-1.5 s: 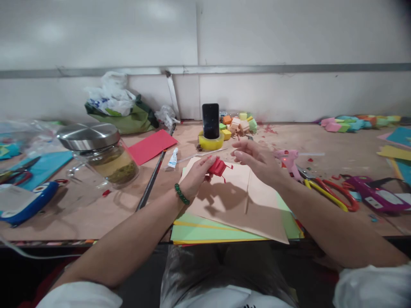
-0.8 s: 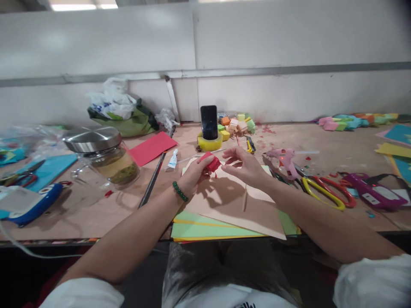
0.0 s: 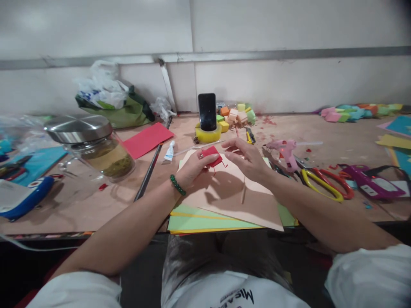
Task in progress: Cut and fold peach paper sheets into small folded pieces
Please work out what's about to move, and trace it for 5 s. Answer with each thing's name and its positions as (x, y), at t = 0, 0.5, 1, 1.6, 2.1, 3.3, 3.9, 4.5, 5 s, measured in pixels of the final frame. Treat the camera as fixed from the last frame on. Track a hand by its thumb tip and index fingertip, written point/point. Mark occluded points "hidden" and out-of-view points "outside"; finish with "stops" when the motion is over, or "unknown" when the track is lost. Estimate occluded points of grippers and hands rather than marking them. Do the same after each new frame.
red paper cube: (211, 157) (212, 159) (212, 159) (212, 156) (223, 150) (222, 152) (218, 154) (233, 114) (231, 123)
left hand: (222, 154)/(218, 157) (221, 153)/(219, 159) (216, 148)/(215, 158) (223, 159)/(217, 154) (212, 151)/(213, 153) (222, 169)/(219, 158) (215, 155)/(207, 141) (209, 155)/(209, 152) (208, 157)/(210, 155)
right hand: (223, 154)/(222, 150) (219, 157)/(220, 152) (220, 164)/(218, 142) (220, 156)/(221, 151) (224, 150)/(228, 137) (227, 151)/(225, 137) (220, 157)/(220, 141) (235, 113)/(235, 108) (223, 112)/(225, 110)

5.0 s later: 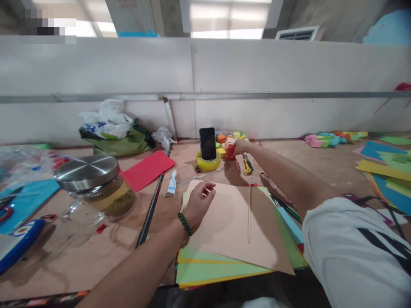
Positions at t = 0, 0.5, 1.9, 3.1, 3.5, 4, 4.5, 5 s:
peach paper sheet: (232, 222) (228, 216) (230, 222) (233, 227) (230, 232) (222, 222) (223, 224) (221, 230)
thin wooden stick: (249, 214) (250, 197) (288, 210) stops
left hand: (214, 190)/(215, 187) (226, 210)/(223, 192) (241, 265)/(257, 264) (208, 246)/(197, 278) (208, 248)/(212, 259) (201, 246)/(184, 215) (196, 247)/(188, 220) (189, 234)/(179, 205)
right hand: (223, 143)/(224, 141) (241, 218)/(243, 215) (301, 297)/(278, 256) (275, 206)/(279, 216) (328, 228)/(327, 198) (250, 217)/(250, 209) (242, 223)/(245, 209) (241, 220)/(252, 219)

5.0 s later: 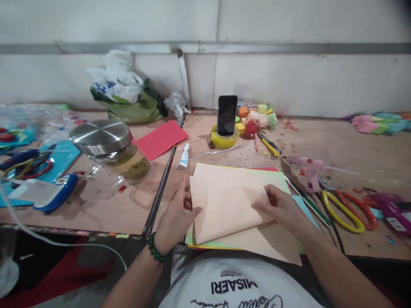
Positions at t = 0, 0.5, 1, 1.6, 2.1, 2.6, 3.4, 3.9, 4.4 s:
peach paper sheet: (228, 205) (237, 199) (239, 185) (237, 187) (237, 188) (237, 187) (238, 188) (240, 188) (236, 188)
left hand: (198, 206)/(189, 178) (206, 192)/(205, 193) (215, 170)/(213, 170) (209, 169)/(204, 176) (208, 170)/(202, 176) stops
right hand: (251, 201)/(262, 202) (269, 185)/(264, 180) (264, 171)/(264, 178) (266, 166)/(266, 170) (268, 165)/(269, 173) stops

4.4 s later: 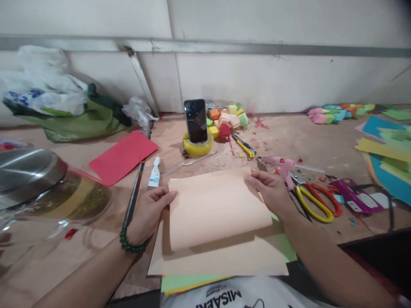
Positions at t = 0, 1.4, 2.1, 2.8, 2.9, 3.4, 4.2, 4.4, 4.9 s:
peach paper sheet: (215, 208) (213, 211) (219, 212) (222, 211) (222, 211) (222, 210) (221, 213) (225, 209) (217, 214)
left hand: (181, 193)/(172, 200) (178, 200)/(179, 183) (215, 221)/(210, 208) (216, 247)/(222, 202) (214, 247)/(222, 202) (216, 255)/(223, 200) (215, 256)/(227, 200) (217, 261)/(225, 213) (198, 295)/(196, 254)
right hand: (244, 178)/(247, 183) (238, 189)/(233, 179) (238, 188)/(232, 173) (227, 249)/(218, 252) (224, 251)/(217, 252) (237, 255)/(236, 254) (271, 241)/(254, 240) (240, 250)/(229, 246) (245, 251)/(232, 246)

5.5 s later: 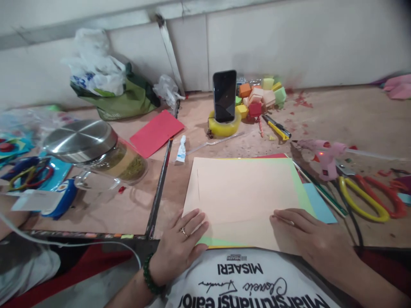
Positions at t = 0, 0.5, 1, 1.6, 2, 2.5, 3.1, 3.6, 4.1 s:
peach paper sheet: (236, 190) (232, 194) (238, 192) (235, 194) (234, 192) (234, 192) (235, 199) (233, 193) (235, 194)
left hand: (204, 240)/(209, 225) (227, 242)/(218, 224) (205, 239)/(209, 227) (209, 225)/(213, 222) (211, 222)/(221, 216) (215, 223)/(223, 220) (205, 215)/(217, 209) (214, 218)/(230, 212) (231, 209)/(243, 183)
right hand: (295, 227)/(270, 220) (286, 223)/(262, 218) (309, 228)/(280, 221) (296, 220)/(273, 224) (300, 222)/(276, 223) (276, 209)/(263, 204) (262, 205)/(260, 188) (280, 185)/(275, 176) (327, 193)/(325, 195)

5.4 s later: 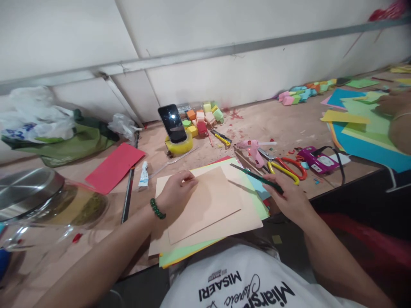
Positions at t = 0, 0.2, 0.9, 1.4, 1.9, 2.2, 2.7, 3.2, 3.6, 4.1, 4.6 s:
green craft knife: (257, 177) (250, 180) (257, 198) (255, 201) (253, 203) (248, 206) (253, 198) (246, 201) (238, 204) (233, 210) (226, 217)
left hand: (196, 180)/(193, 186) (193, 177)/(190, 183) (211, 203)/(213, 183) (212, 204)/(213, 184) unknown
right hand: (265, 184)/(260, 179) (258, 184)/(253, 181) (258, 198)/(254, 198) (262, 201)/(258, 201) (259, 203)/(254, 203) (258, 206)/(251, 206) (260, 198)/(255, 196) (255, 198)/(249, 198) (254, 201)/(247, 201) (251, 204)/(242, 207) (243, 210)/(235, 211)

